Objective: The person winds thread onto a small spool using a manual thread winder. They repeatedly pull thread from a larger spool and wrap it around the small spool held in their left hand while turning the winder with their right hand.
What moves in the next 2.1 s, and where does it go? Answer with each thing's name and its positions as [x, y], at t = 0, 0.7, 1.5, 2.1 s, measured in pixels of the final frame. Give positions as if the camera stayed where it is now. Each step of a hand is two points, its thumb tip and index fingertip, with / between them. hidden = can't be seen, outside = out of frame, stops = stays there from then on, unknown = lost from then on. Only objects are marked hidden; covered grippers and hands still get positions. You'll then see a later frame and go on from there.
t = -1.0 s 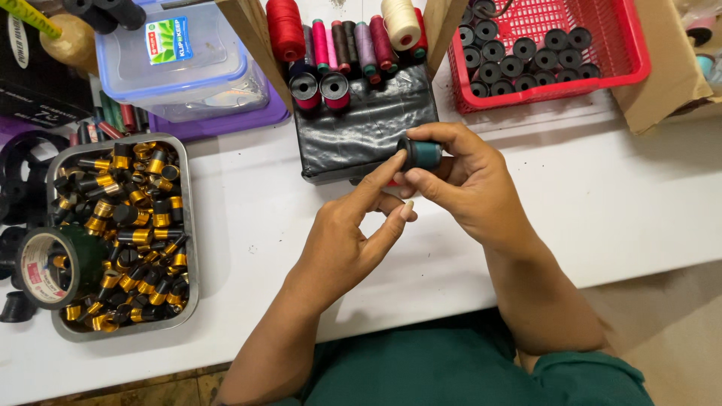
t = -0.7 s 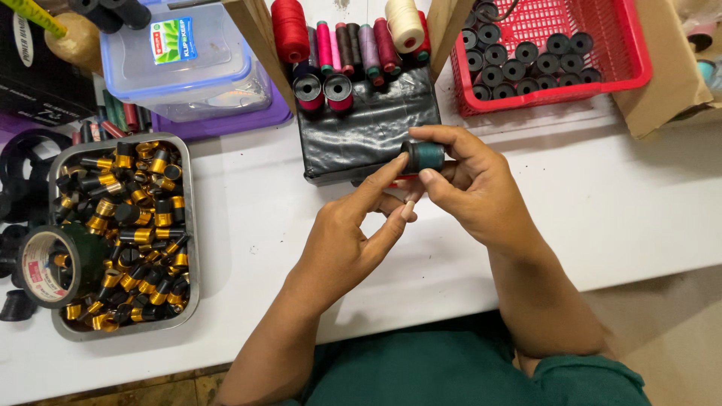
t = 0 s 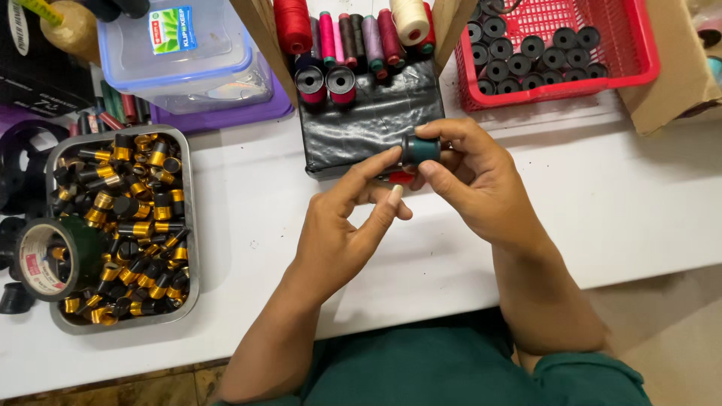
left hand: [399, 198]/[397, 149] [405, 201]/[405, 159] stops

